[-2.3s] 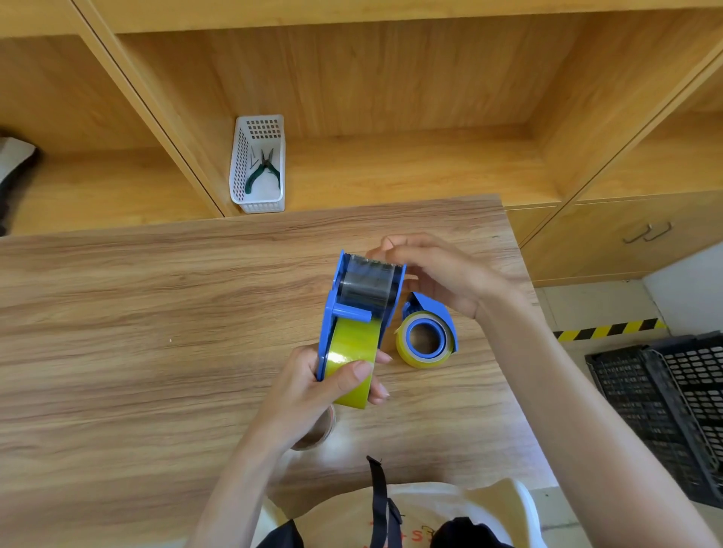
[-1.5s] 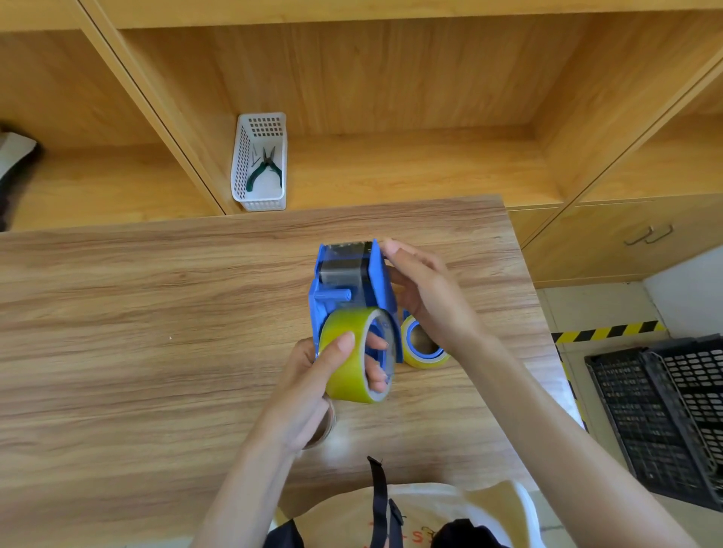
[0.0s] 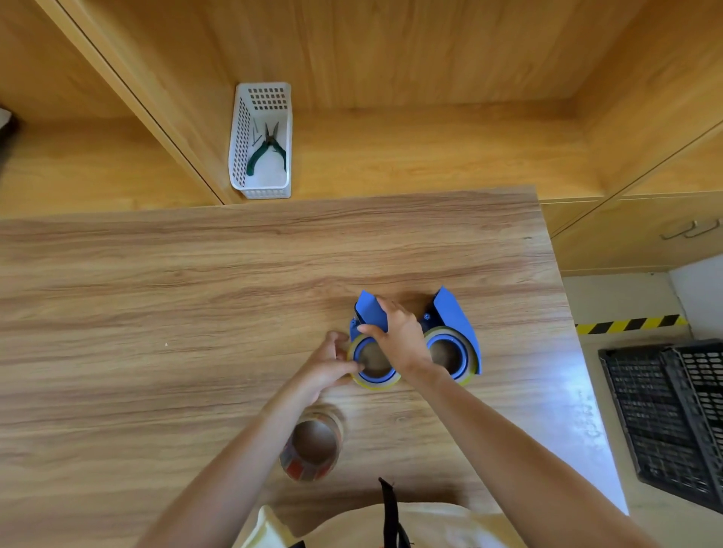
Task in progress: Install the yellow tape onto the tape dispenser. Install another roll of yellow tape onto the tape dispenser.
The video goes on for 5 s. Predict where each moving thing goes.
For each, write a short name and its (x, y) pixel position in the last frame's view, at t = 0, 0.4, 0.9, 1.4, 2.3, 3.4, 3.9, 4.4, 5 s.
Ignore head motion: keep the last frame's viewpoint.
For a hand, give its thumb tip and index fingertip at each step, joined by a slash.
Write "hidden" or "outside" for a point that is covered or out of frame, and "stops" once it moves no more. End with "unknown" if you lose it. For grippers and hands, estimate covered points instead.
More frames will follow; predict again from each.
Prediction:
blue tape dispenser with yellow tape: (451, 340) (451, 340) (451, 340) (451, 340) (450, 336) (416, 315) (409, 327) (406, 327) (405, 320)
left hand: (364, 369)/(351, 342) (361, 370)/(346, 347) (361, 362)/(339, 326) (346, 331)/(343, 312) (383, 349)/(397, 346) (432, 399)/(444, 366) (422, 390)/(430, 362) (427, 391)/(427, 361) (418, 378)/(419, 349)
right hand: (360, 323)/(375, 294) (353, 330)/(372, 301) (352, 329)/(372, 297) (419, 294)/(412, 275) (480, 353)/(479, 312) (444, 351)/(452, 268) (419, 374)/(424, 346) (428, 341)/(428, 332) (427, 327)/(429, 322)

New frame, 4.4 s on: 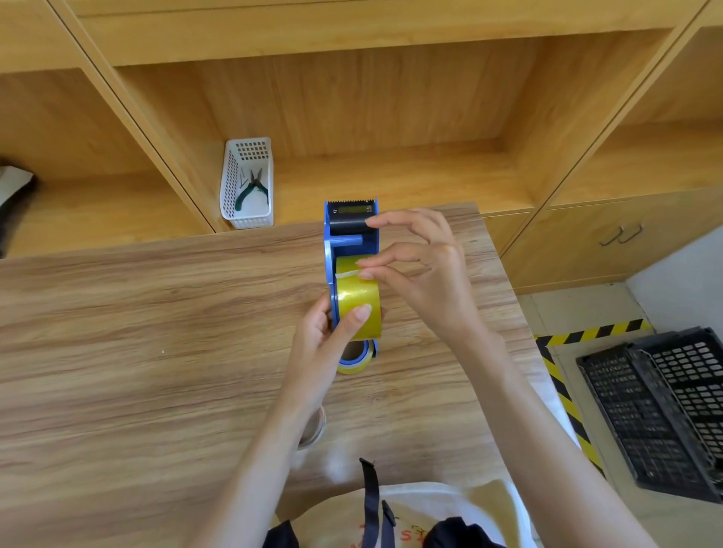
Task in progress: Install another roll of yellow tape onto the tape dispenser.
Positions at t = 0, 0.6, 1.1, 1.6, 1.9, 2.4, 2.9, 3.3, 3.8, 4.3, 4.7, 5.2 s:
blue tape dispenser with yellow tape: (354, 271) (355, 271) (359, 282) (350, 296) (353, 298) (356, 299) (353, 294) (355, 295) (358, 300) (358, 305) (357, 310) (357, 303)
left hand: (366, 302)/(369, 289) (362, 301)/(366, 288) (363, 303)/(371, 303) (355, 279)/(374, 311) (357, 277)/(377, 305) (368, 301)/(379, 316) (359, 290)/(377, 322) (360, 307)/(378, 318) (362, 311)/(381, 319) (365, 329)/(385, 320) (364, 324)/(382, 329) (358, 308)/(381, 327)
right hand: (364, 266)/(364, 262) (364, 261)/(365, 258) (366, 270)/(372, 276) (360, 280)/(364, 286) (360, 276)/(368, 282) (371, 268)/(378, 274) (367, 270)/(374, 274) (369, 267)/(373, 272) (372, 265)/(381, 275) (370, 270)/(380, 280) (366, 275)/(378, 283) (371, 268)/(374, 279)

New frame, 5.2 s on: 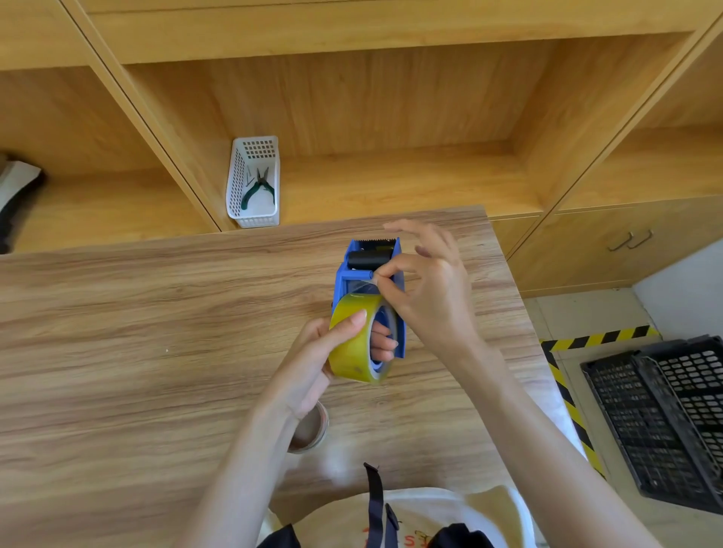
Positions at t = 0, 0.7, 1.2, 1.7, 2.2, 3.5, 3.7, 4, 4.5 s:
left hand: (366, 315)/(389, 334) (371, 328)/(388, 326) (382, 338)/(392, 321) (361, 296)/(380, 330) (364, 302)/(385, 325) (379, 343)/(385, 331) (374, 315)/(386, 333) (370, 307)/(387, 330) (376, 310)/(388, 327)
right hand: (379, 274)/(382, 286) (382, 274)/(384, 278) (380, 271)/(386, 282) (368, 276)/(376, 283) (374, 271)/(379, 286) (375, 259)/(378, 266) (380, 251)/(384, 257) (376, 252)/(379, 256) (383, 243)/(387, 246)

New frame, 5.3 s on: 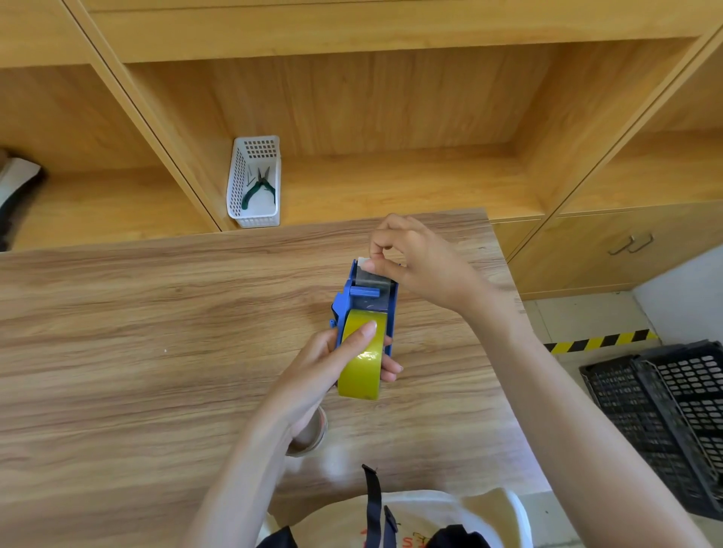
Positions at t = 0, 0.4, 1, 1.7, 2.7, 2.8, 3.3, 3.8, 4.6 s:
blue tape dispenser with yellow tape: (366, 327) (364, 327) (368, 328) (368, 335) (365, 332) (366, 332) (368, 332) (377, 331) (378, 335)
left hand: (374, 323)/(388, 342) (361, 306)/(389, 344) (379, 371)/(393, 341) (374, 342)/(388, 354) (356, 324)/(377, 352) (354, 325)/(378, 353) (362, 331)/(380, 356) (377, 350)/(397, 352) (367, 331)/(403, 352)
right hand: (364, 264)/(382, 266) (365, 258)/(384, 262) (371, 247)/(386, 253) (372, 238)/(392, 247) (388, 273)/(382, 285) (390, 277)/(386, 285) (384, 257)/(387, 270) (395, 231)/(406, 249) (393, 221)/(406, 241)

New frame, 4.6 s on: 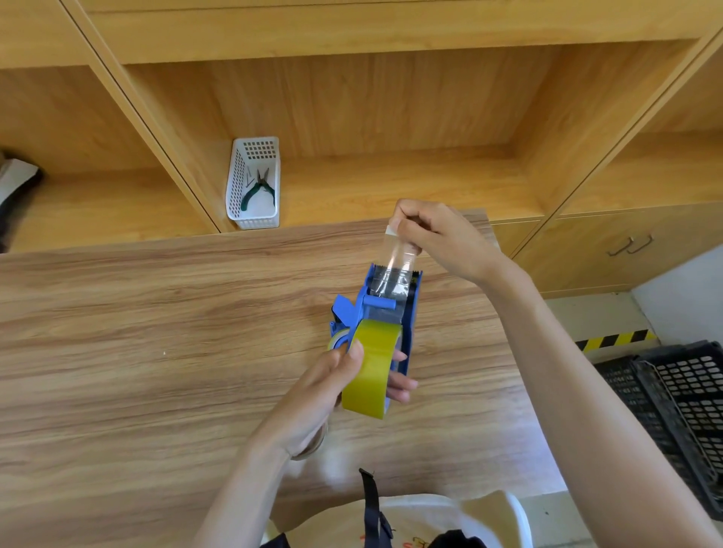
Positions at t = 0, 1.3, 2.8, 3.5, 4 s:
blue tape dispenser with yellow tape: (380, 339) (388, 337) (412, 334) (404, 336) (404, 337)
left hand: (369, 335)/(405, 356) (382, 349)/(404, 355) (348, 352)/(337, 300) (359, 380)/(348, 300) (361, 378)/(343, 298)
right hand: (394, 224)/(407, 244) (396, 278)/(378, 292) (403, 321)/(404, 298) (398, 325)/(399, 303) (396, 327)/(400, 303)

